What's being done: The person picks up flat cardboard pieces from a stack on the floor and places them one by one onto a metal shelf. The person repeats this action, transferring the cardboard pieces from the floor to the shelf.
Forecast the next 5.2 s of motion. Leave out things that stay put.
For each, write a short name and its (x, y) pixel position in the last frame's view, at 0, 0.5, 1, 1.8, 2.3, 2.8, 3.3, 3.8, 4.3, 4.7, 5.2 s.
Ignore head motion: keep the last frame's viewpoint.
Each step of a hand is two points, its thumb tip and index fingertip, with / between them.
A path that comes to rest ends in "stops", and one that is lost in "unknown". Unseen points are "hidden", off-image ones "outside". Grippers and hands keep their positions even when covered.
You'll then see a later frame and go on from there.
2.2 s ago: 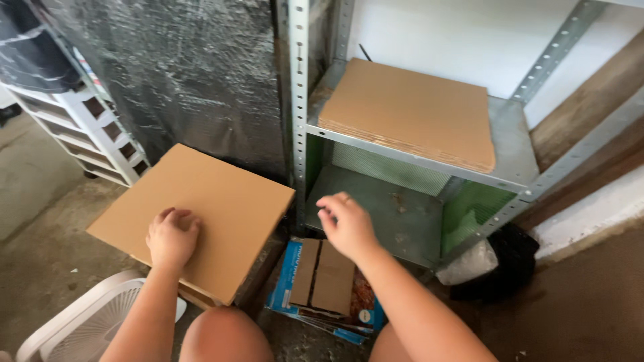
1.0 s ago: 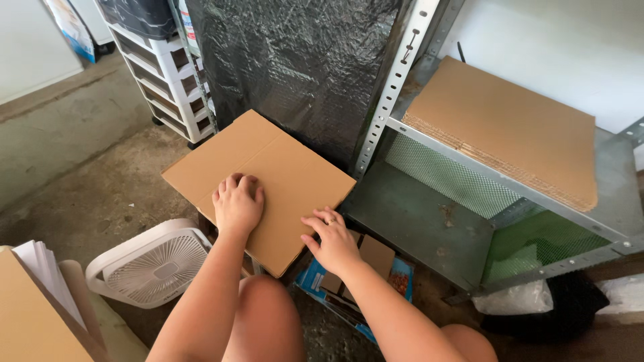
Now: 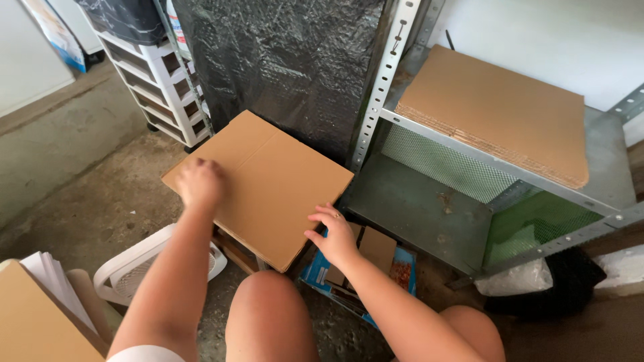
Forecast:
flat brown cardboard sheet: (260, 185) (264, 185) (267, 186) (283, 194) (311, 205) (343, 218) (445, 209) (529, 150) (517, 97) (507, 93) (501, 100)
left hand: (219, 173)/(215, 173) (209, 172)/(178, 169) (207, 170)/(181, 167) (220, 179)/(204, 179) (241, 191)/(225, 186) (259, 200)/(251, 198) (321, 207)/(314, 184) (429, 178)/(408, 130) (434, 123)/(416, 90) (432, 116)/(416, 87) (431, 118)/(419, 90)
right hand: (304, 234)/(309, 219) (308, 236)/(335, 214) (313, 235)/(331, 224) (339, 245)/(352, 235) (362, 260)/(377, 245) (410, 282)/(420, 254) (539, 311)/(550, 285) (635, 234)/(637, 236) (612, 157)/(617, 155) (588, 146)/(588, 145) (582, 148)/(580, 148)

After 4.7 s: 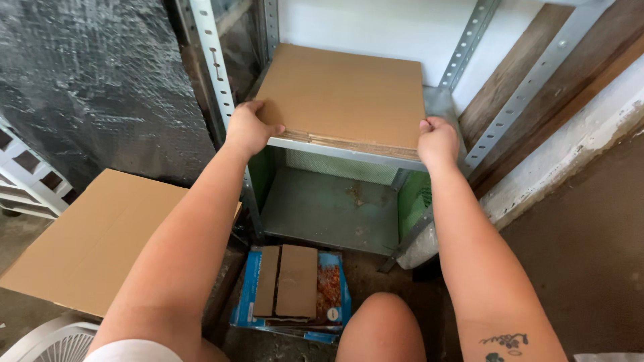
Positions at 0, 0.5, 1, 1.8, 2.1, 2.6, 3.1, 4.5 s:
flat brown cardboard sheet: (344, 93) (343, 100) (345, 100) (348, 101) (346, 99) (340, 106) stops
left hand: (282, 130)/(261, 105) (284, 131)/(267, 107) (286, 131)/(268, 110) (286, 132)/(269, 113) (280, 129)/(263, 108) (193, 196)/(174, 175) (142, 260)/(131, 253) (142, 258)/(131, 250)
right hand: (422, 123)/(425, 123) (419, 126)/(420, 126) (419, 129)/(420, 129) (419, 129)/(422, 130) (418, 123)/(429, 127) (368, 144)/(370, 137) (250, 240)/(252, 232) (182, 293)/(196, 303)

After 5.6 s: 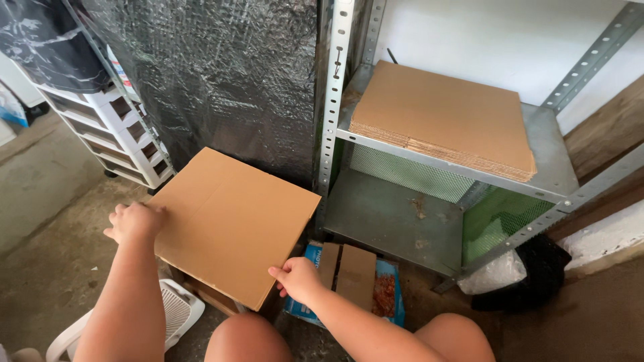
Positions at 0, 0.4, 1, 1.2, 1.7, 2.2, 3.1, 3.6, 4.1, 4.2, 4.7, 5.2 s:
flat brown cardboard sheet: (229, 221) (229, 222) (247, 227) (262, 229) (342, 236) (429, 214) (466, 93) (453, 96) (446, 105) stops
left hand: (162, 205)/(140, 210) (165, 208)/(135, 210) (168, 218)/(149, 225) (183, 222)/(167, 227) (244, 243)/(228, 240) (314, 238)/(303, 214) (395, 136)/(377, 100) (386, 127)/(366, 95) (382, 129)/(362, 103) (382, 130)/(362, 105) (372, 121)/(358, 105) (368, 128)/(359, 112)
right hand: (270, 268)/(280, 281) (273, 276)/(277, 282) (295, 293)/(299, 285) (315, 292)/(316, 284) (420, 310)/(415, 285) (543, 297)/(528, 274) (559, 146)/(561, 146) (530, 136)/(529, 141) (523, 141)/(519, 145) (522, 142)/(519, 145) (523, 146)/(521, 150) (524, 143)/(523, 145)

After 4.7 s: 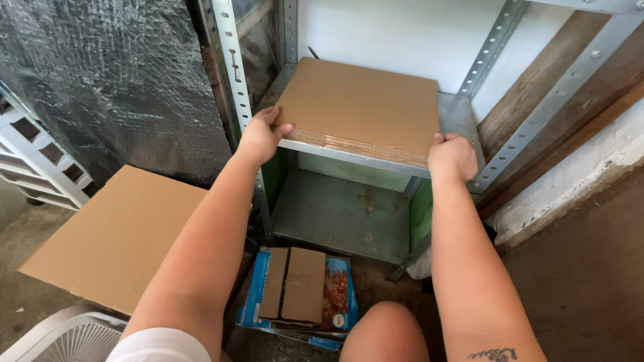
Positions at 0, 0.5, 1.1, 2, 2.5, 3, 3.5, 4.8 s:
flat brown cardboard sheet: (131, 233) (131, 233) (131, 233) (131, 233) (131, 233) (137, 248) (127, 251) (177, 260)
left hand: (290, 126)/(276, 110) (286, 133)/(276, 117) (158, 222)/(150, 211) (156, 267)/(138, 249) (152, 264)/(138, 251) (76, 248)/(40, 248) (67, 247)/(46, 248) (94, 247)/(87, 256)
right hand: (438, 139)/(438, 142) (439, 135)/(440, 137) (367, 166)/(362, 166) (231, 281)/(234, 270) (215, 285)/(222, 269) (208, 286)/(214, 269) (210, 290)/(219, 275) (269, 309)/(276, 287)

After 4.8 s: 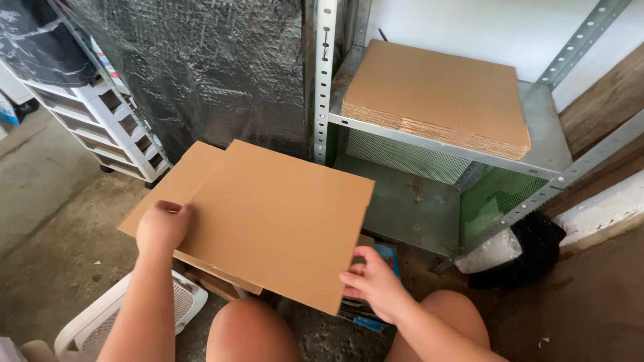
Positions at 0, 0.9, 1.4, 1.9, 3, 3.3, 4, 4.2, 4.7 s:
flat brown cardboard sheet: (274, 219) (406, 218) (446, 172) (460, 102) (439, 79) (438, 83) (439, 86) (437, 91) (437, 91)
left hand: (188, 204)/(179, 213) (285, 222)/(275, 201) (354, 229)/(335, 168) (379, 139)/(360, 106) (380, 108)/(364, 80) (379, 110)/(363, 85) (372, 108)/(360, 91) (371, 119)/(365, 92) (232, 210)/(225, 200)
right hand: (342, 276)/(346, 257) (535, 293)/(524, 261) (564, 270)/(579, 247) (577, 153)/(573, 149) (518, 116)/(519, 116) (517, 119)/(517, 119) (519, 119)/(518, 120) (519, 114)/(528, 111) (379, 190)/(379, 186)

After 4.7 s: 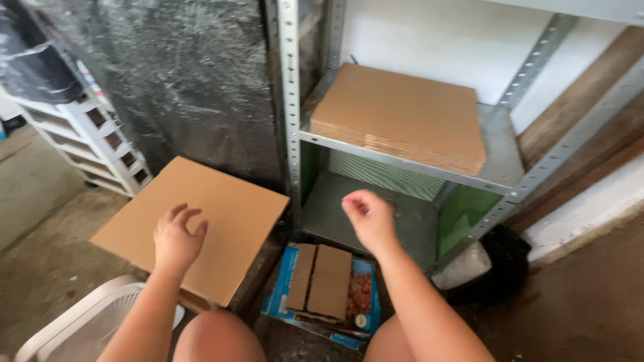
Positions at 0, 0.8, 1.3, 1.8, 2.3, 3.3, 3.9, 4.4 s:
flat brown cardboard sheet: (194, 224) (194, 224) (194, 224) (194, 224) (189, 226) (197, 226) (228, 237) (324, 234)
left hand: (205, 222)/(199, 212) (207, 242)/(198, 236) (207, 241)/(197, 236) (206, 242)/(197, 236) (175, 240)/(167, 234) (121, 240)/(95, 243) (121, 238)/(113, 232) (194, 240)/(193, 227)
right hand: (346, 203)/(345, 199) (249, 262)/(261, 253) (251, 262)/(260, 255) (243, 264)/(254, 256) (236, 266)/(244, 260) (255, 267)/(260, 259) (299, 286)/(302, 271) (443, 304)/(436, 283)

